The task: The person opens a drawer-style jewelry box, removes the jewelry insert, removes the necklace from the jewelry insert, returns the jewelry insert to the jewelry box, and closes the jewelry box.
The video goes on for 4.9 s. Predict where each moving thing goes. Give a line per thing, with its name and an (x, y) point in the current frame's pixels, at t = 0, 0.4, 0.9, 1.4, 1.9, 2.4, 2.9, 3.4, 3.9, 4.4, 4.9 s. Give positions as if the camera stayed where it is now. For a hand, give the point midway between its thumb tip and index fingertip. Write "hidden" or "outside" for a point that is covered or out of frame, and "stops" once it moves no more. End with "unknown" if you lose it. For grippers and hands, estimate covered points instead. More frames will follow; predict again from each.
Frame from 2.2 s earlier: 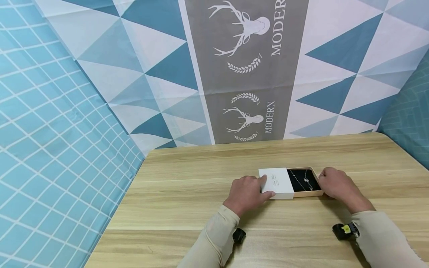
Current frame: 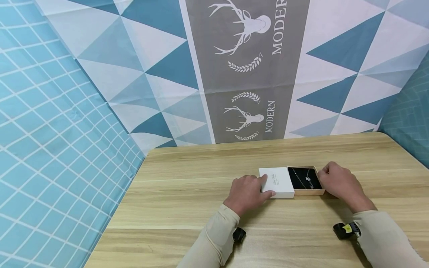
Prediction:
right hand: (322, 176) (319, 175) (317, 174) (315, 173) (312, 175) (311, 177) (310, 178) (312, 181) stops

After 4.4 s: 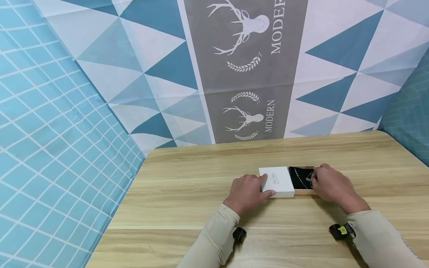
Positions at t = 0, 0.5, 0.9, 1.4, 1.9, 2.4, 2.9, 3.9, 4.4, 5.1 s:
black jewelry insert: (302, 178) (302, 178) (302, 177) (301, 174) (301, 171) (298, 167) (296, 165) (289, 167) (284, 169) (278, 172)
silver necklace: (307, 179) (306, 179) (307, 177) (306, 173) (305, 170) (303, 169) (300, 167) (292, 172) (288, 174) (282, 177)
left hand: (268, 187) (268, 187) (268, 187) (267, 187) (268, 186) (268, 187) (268, 186) (261, 180) (261, 179) (263, 173)
right hand: (315, 184) (314, 182) (314, 179) (312, 172) (311, 170) (309, 169) (306, 169) (300, 171) (295, 174) (290, 175)

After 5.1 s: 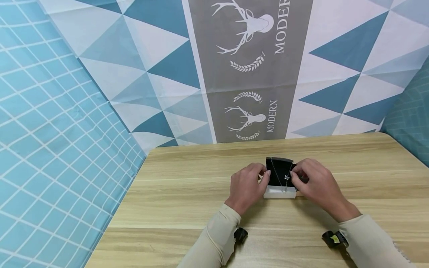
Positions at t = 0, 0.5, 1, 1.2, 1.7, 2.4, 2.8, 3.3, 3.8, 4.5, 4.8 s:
silver necklace: (285, 178) (283, 179) (281, 180) (280, 180) stops
left hand: (265, 174) (265, 173) (264, 173) (264, 173) (262, 173) (261, 174) (259, 174) (259, 174) (259, 167) stops
right hand: (292, 176) (290, 177) (287, 177) (286, 178) stops

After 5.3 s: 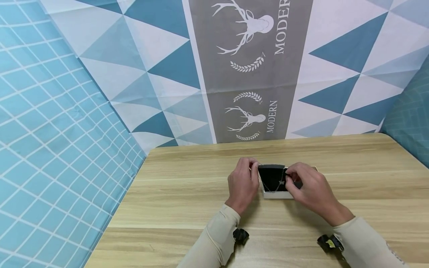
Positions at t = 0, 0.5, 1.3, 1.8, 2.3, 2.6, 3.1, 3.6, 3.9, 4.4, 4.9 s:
black jewelry insert: (273, 178) (275, 177) (277, 173) (278, 170) (280, 168) (281, 167) (281, 166) stops
silver necklace: (280, 183) (281, 183) (282, 181) (283, 178) (287, 178) stops
left hand: (254, 164) (253, 163) (254, 165) (255, 165) (258, 174) (261, 181) (269, 183) (278, 184) (282, 186) (284, 190) (281, 184)
right hand: (287, 178) (288, 174) (291, 171) (293, 170) (295, 169) (296, 169) (298, 168) (297, 168) stops

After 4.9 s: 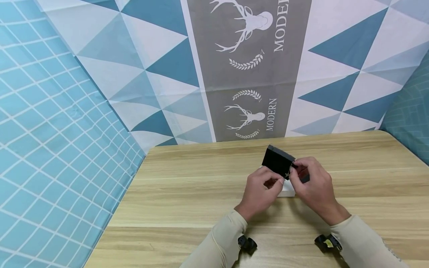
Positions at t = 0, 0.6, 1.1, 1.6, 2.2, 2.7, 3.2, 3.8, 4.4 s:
black jewelry insert: (279, 162) (285, 163) (288, 173) (289, 177) (288, 184) (286, 188) (285, 191) (285, 195) (284, 200)
silver necklace: (286, 175) (283, 167) (279, 171) (276, 169) (271, 169) (272, 170) (274, 173) (273, 173) (271, 179)
left hand: (281, 182) (271, 175) (268, 172) (265, 168) (264, 165) (264, 165) (264, 165) (262, 162) (261, 162)
right hand: (293, 168) (300, 163) (301, 163) (300, 166) (296, 171) (292, 174) (291, 176) (289, 178) (286, 179)

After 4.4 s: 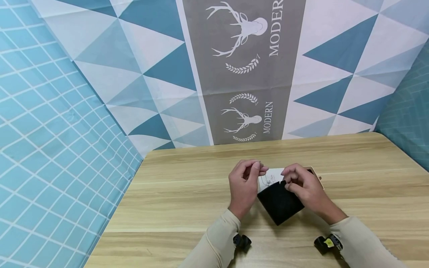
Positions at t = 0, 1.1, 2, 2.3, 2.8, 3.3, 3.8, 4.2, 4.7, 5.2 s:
black jewelry insert: (281, 202) (283, 197) (289, 182) (291, 180) stops
silver necklace: (267, 181) (256, 181) (246, 177) (249, 177) (240, 176) (241, 178) (241, 178) stops
left hand: (258, 164) (248, 157) (240, 154) (239, 154) (233, 153) stops
right hand: (283, 180) (288, 178) (301, 171) (303, 169) stops

